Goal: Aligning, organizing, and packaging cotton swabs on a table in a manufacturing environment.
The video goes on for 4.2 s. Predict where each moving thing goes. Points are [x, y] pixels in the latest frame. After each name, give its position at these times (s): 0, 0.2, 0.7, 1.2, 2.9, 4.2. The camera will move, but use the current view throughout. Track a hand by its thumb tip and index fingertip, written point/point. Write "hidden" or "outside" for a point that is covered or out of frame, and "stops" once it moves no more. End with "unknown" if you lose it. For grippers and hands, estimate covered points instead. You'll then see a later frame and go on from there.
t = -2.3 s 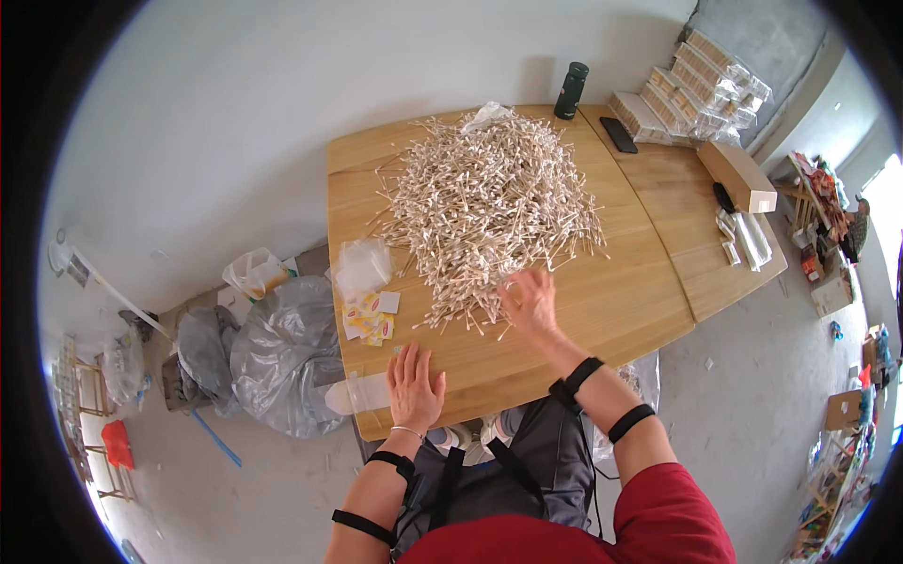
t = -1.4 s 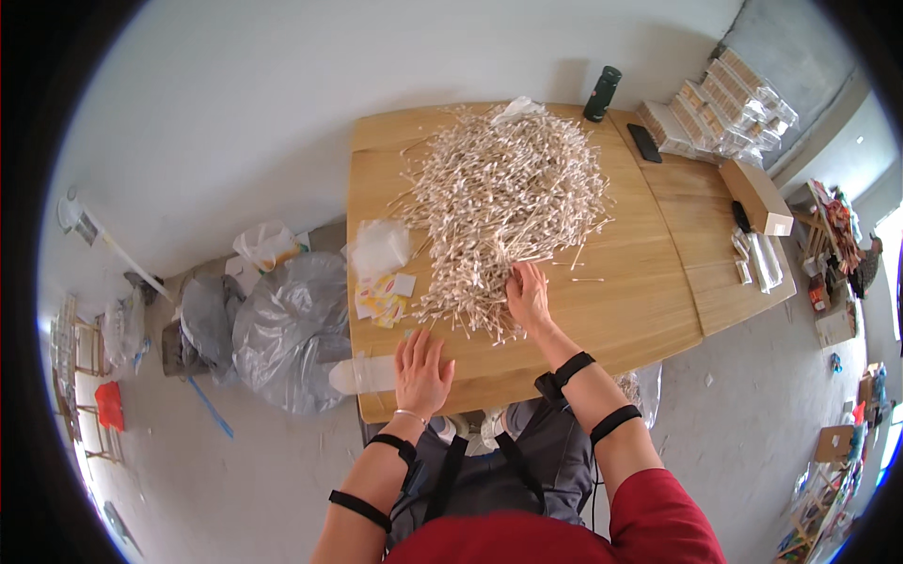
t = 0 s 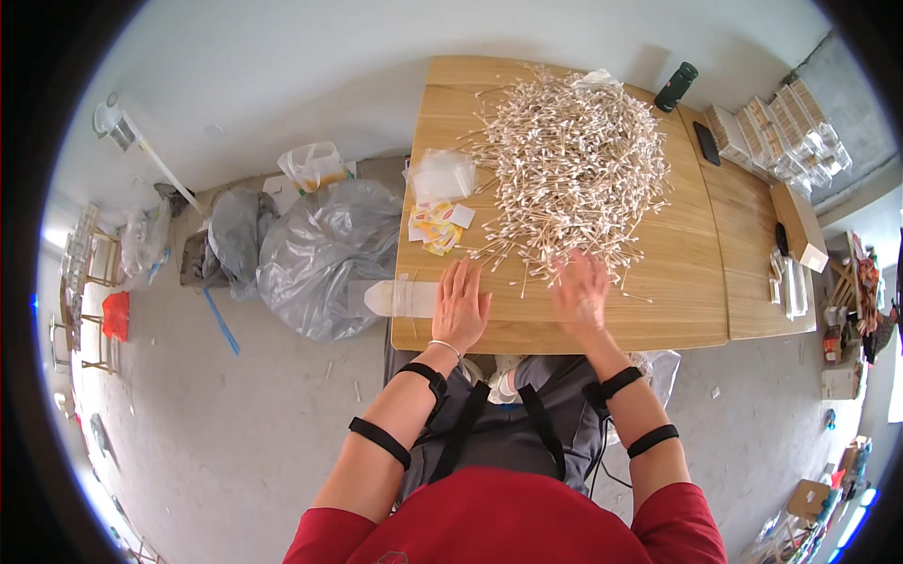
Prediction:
left hand: [488, 295]/[480, 266] [482, 275]/[478, 245] [493, 267]/[492, 251] [480, 285]/[483, 277] [489, 294]/[486, 267] [485, 298]/[483, 265]
right hand: [566, 283]/[569, 256] [548, 287]/[550, 260] [548, 289]/[552, 270] [525, 290]/[530, 257] [524, 270]/[516, 262] [502, 295]/[503, 261]

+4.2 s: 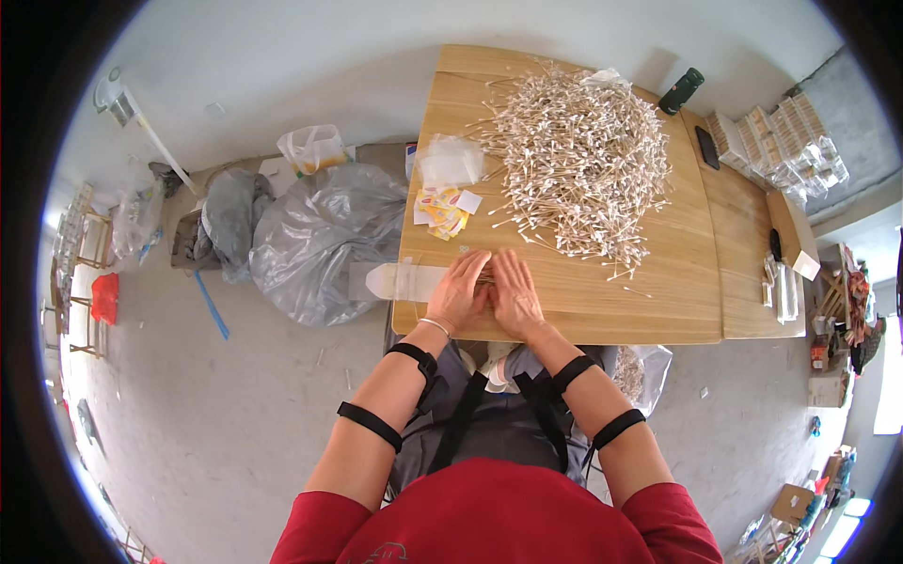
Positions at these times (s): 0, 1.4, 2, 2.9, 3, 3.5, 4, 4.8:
left hand: [487, 286]/[487, 253] [452, 273]/[446, 246] [455, 272]/[446, 248] [512, 301]/[493, 249] [514, 312]/[498, 259] [515, 307]/[502, 252] [452, 268]/[447, 246] [455, 268]/[451, 246]
right hand: [503, 284]/[505, 251] [471, 287]/[495, 241] [470, 314]/[486, 265] unknown

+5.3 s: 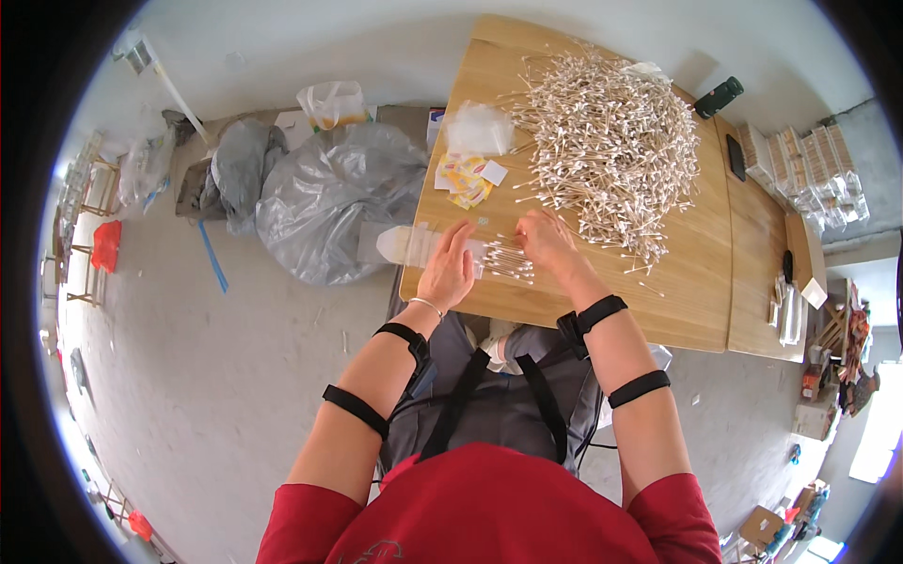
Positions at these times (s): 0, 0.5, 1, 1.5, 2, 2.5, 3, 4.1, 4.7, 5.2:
left hand: [466, 253]/[470, 225] [471, 254]/[478, 228] [479, 258]/[488, 242] [480, 260]/[489, 233] [479, 259]/[490, 244] [481, 265]/[484, 246] [485, 266]/[486, 241] [477, 265]/[480, 252] [494, 287]/[488, 251] [492, 284]/[489, 251]
right hand: [521, 241]/[518, 237] [526, 236]/[527, 237] [525, 234]/[527, 233] [528, 250]/[530, 243] [530, 251]/[533, 246] [516, 250]/[515, 245] [517, 249]/[515, 243] [523, 274]/[515, 267] [522, 268]/[522, 259] [548, 262]/[549, 258]

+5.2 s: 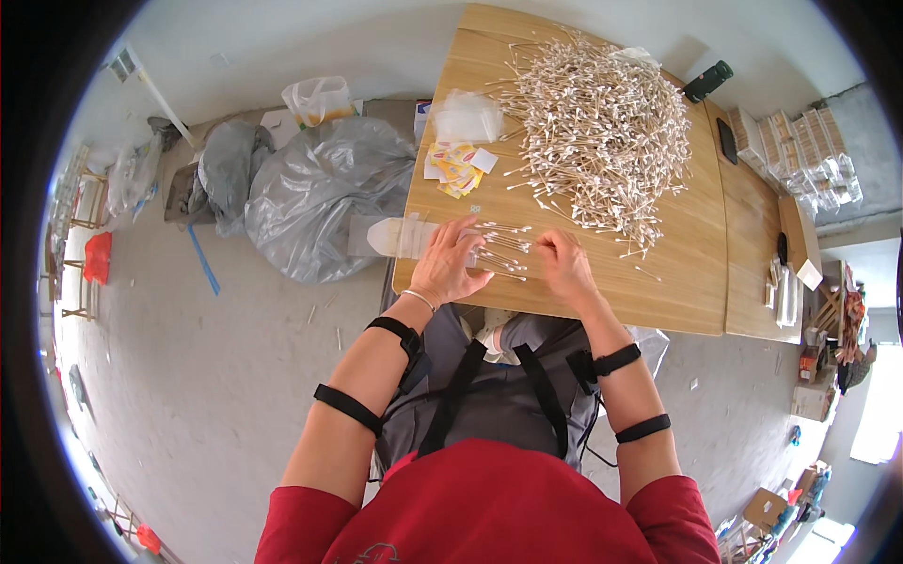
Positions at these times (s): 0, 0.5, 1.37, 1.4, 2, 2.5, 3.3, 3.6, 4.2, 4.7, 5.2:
small bunch of cotton swabs: [499, 250] [501, 250] [502, 246] [502, 245] [503, 247] [484, 243] stops
left hand: [486, 273]/[482, 240] [489, 277]/[484, 236] [487, 269]/[478, 224] [487, 269]/[478, 223] [455, 224]/[448, 198] [460, 216]/[463, 198] [456, 215]/[459, 197] [443, 209]/[457, 195] [445, 211]/[460, 197] [446, 213]/[459, 198] [442, 231]/[443, 214]
right hand: [543, 249]/[544, 245] [649, 360]/[651, 352] [510, 271]/[535, 227] [509, 270]/[534, 225] [535, 237]/[546, 216] [509, 226]/[513, 209] [512, 223]/[506, 208] [495, 238]/[508, 209] [494, 239]/[511, 208] [481, 265]/[506, 225] [460, 281]/[498, 228]

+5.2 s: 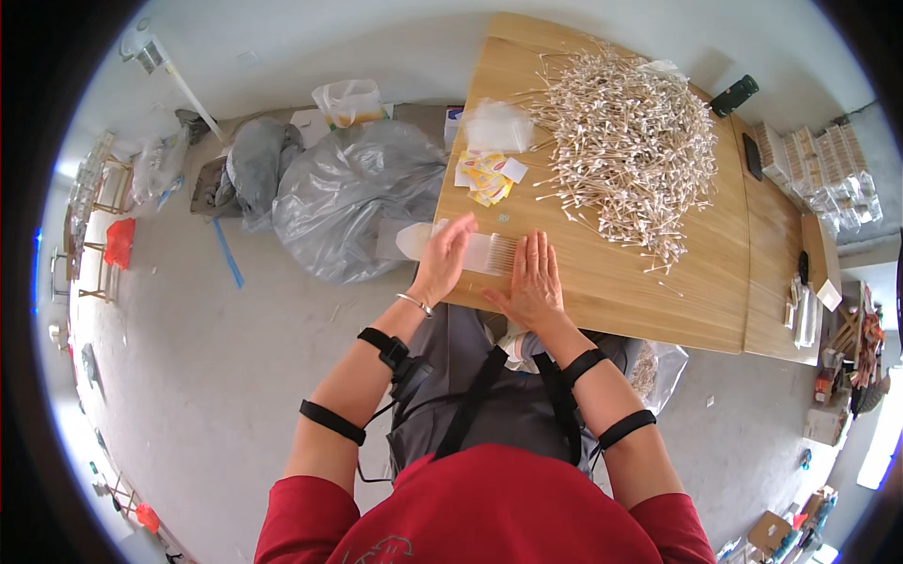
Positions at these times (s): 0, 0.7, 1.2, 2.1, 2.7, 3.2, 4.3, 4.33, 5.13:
left hand: [471, 238]/[471, 221] [511, 317]/[502, 268] [512, 318]/[504, 266] [513, 317]/[501, 260] [518, 310]/[499, 255] [520, 300]/[496, 248] [499, 278]/[498, 238] [498, 278]/[497, 238] [493, 272]/[495, 237]

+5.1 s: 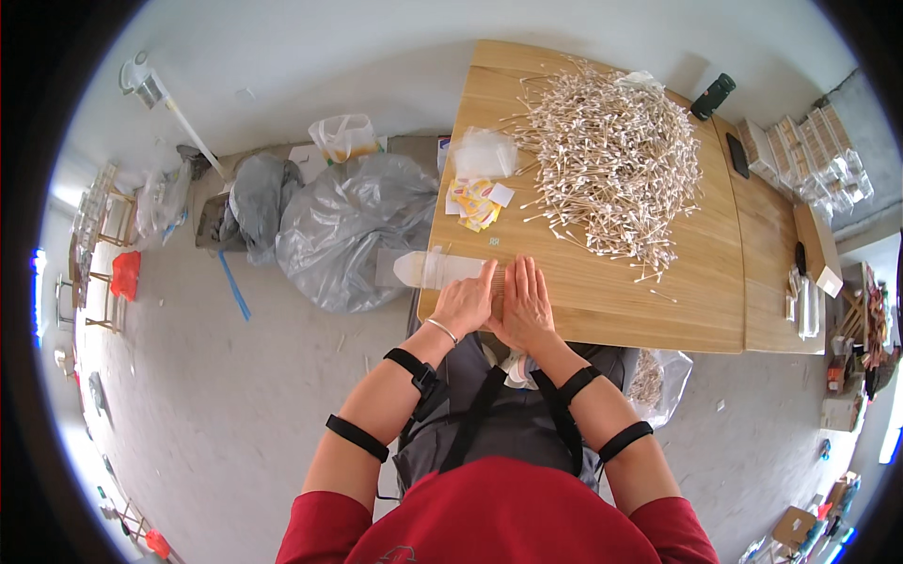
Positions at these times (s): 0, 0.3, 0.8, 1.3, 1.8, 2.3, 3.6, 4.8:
small bunch of cotton swabs: [499, 279] [497, 278] [486, 280] [469, 277] [465, 277] [455, 275] [418, 275] [432, 269]
small clear plastic bag: [399, 268] [399, 268] [399, 268] [399, 268] [399, 268] [402, 269] [414, 274] [431, 269]
left hand: [488, 295]/[488, 260] [490, 288]/[487, 265] [464, 255]/[472, 240] [456, 262]/[466, 239] [448, 250]/[454, 235] [411, 285]/[419, 248] [416, 257]/[421, 263] [418, 256]/[422, 264]
right hand: [484, 310]/[513, 263] [480, 315]/[512, 267] [471, 309]/[503, 267] [459, 300]/[487, 261] [456, 301]/[481, 262] [442, 299]/[471, 257] [405, 300]/[432, 253] [473, 249]/[475, 254]

